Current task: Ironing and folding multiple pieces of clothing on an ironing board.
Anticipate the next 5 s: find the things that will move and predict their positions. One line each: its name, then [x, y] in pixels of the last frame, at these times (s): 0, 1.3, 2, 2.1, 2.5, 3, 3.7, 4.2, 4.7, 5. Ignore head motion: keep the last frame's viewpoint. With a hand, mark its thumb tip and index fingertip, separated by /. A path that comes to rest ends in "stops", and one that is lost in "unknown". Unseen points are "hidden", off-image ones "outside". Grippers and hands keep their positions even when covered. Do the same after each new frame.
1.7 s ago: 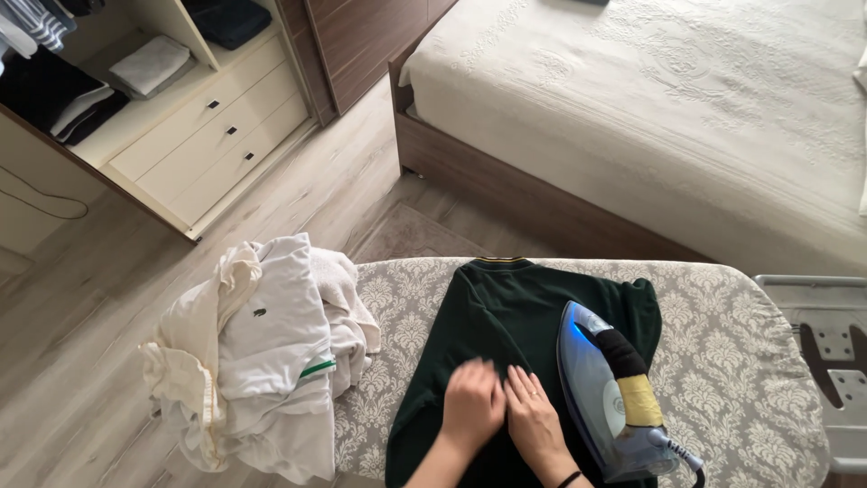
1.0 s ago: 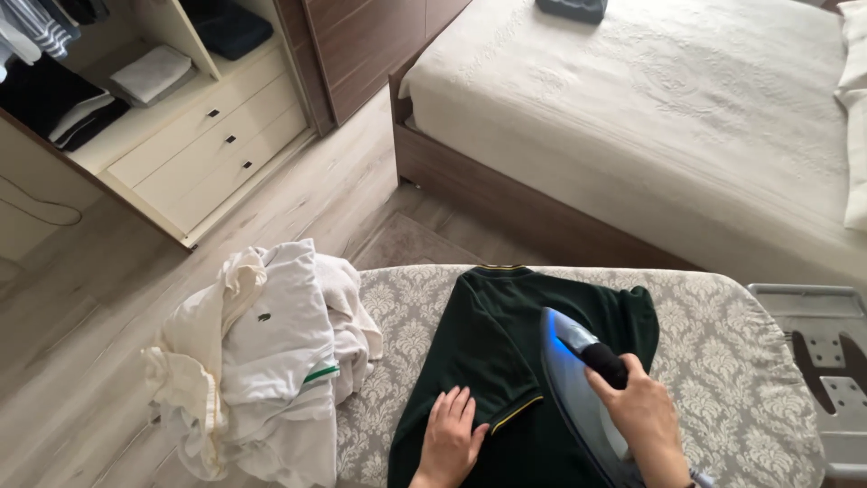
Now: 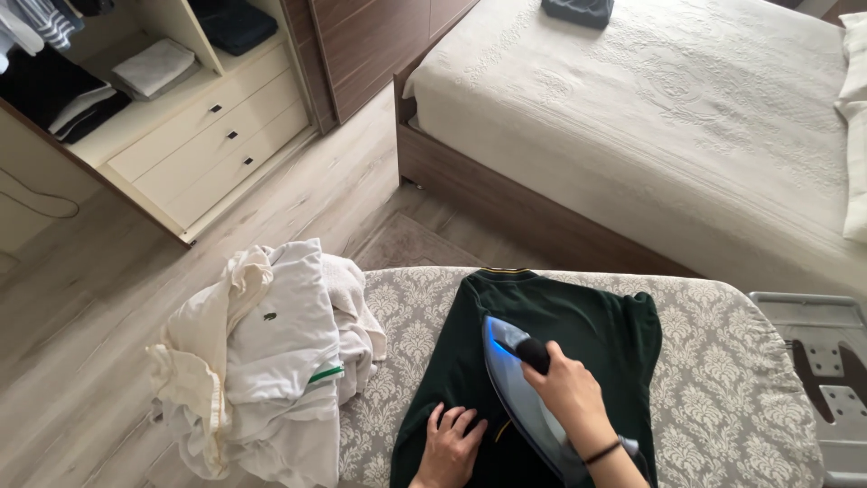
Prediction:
blue steam iron: [539, 396] [682, 400] [791, 394] [791, 394] [791, 394] [791, 394] [791, 394] [766, 385] [630, 381] [588, 367]
left hand: [478, 442]/[484, 421] [537, 390]/[548, 373] [663, 319]/[661, 316] [659, 319]/[658, 316] [606, 308]/[589, 314] [556, 337]/[550, 332] [575, 356]/[576, 337] [686, 394]/[665, 338] [526, 354]/[507, 351] [513, 359]/[505, 363]
right hand: [525, 368]/[551, 361] [683, 383]/[708, 371] [661, 334]/[668, 333] [647, 331]/[659, 331] [610, 361]/[607, 345] [594, 391]/[596, 379] [607, 398]/[612, 379] [760, 357]/[794, 367] [628, 361]/[650, 350] [576, 344]/[598, 334]

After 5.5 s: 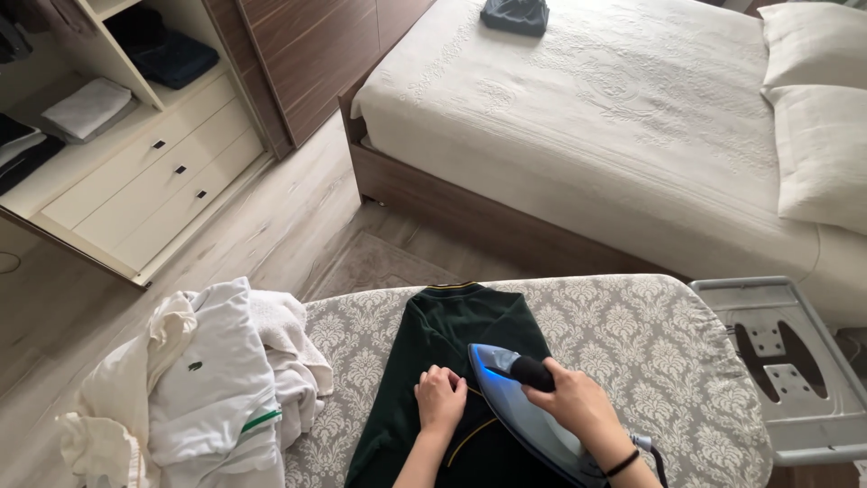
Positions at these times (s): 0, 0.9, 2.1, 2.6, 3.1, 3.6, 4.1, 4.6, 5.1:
dark green polo shirt: [461, 393] [461, 393] [471, 385] [486, 463] outside outside outside outside outside
blue steam iron: [538, 407] [668, 323] [680, 357] stops
left hand: [463, 380]/[456, 385] [472, 380]/[457, 387] [413, 332]/[405, 337] [382, 377]/[383, 365] [336, 456]/[340, 404] outside outside outside outside
right hand: [525, 389]/[545, 379] [664, 348]/[686, 356] [534, 328]/[529, 322] [602, 374]/[605, 368] [746, 480]/[741, 462] outside outside outside outside

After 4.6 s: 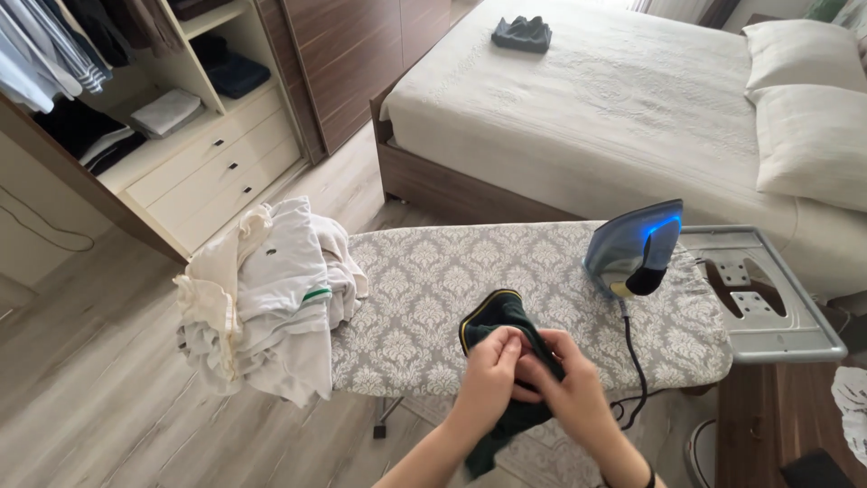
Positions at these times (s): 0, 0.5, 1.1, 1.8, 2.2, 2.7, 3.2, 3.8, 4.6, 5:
dark green polo shirt: [512, 373] [561, 414] [571, 404] [530, 404] [512, 353] [492, 246] [473, 100] [473, 355] [458, 337] [463, 326]
left hand: [513, 335]/[526, 340] [546, 394]/[528, 365] [565, 353]/[552, 337] [597, 337]/[577, 323] [499, 304]/[493, 280] [426, 172]/[413, 135] [425, 10]/outside [428, 437]/[432, 431] [442, 484]/[439, 471] [464, 380]/[469, 380]
right hand: [531, 355]/[533, 339] [572, 374]/[561, 357] [634, 363]/[626, 341] [589, 404]/[588, 395] [687, 344]/[685, 327] [735, 245]/[727, 231] [690, 83]/[696, 56] [641, 416]/[623, 398] [471, 448]/[443, 423] [458, 439]/[451, 428]

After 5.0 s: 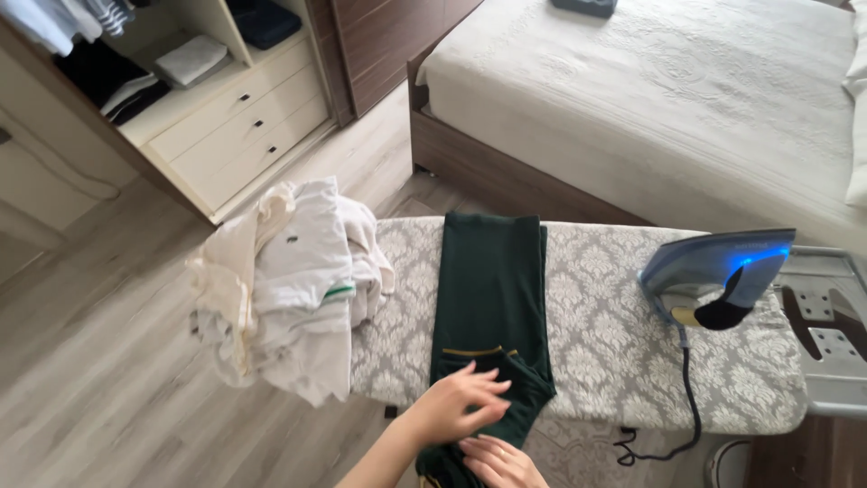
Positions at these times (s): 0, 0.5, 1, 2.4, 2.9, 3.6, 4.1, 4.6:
dark green polo shirt: [492, 339] [500, 303] [497, 286] [486, 285] [169, 246] [181, 108] [279, 62] [406, 47]
left hand: [495, 417]/[499, 414] [447, 301]/[440, 337] [456, 316]/[443, 331] [429, 283]/[441, 271] [138, 225]/[169, 218] [112, 51]/[131, 47] [251, 17]/[261, 17] [401, 22]/[406, 23]
right hand: [479, 471]/[473, 457] [514, 251]/[508, 261] [476, 272]/[488, 252] [546, 321]/[539, 296] unknown

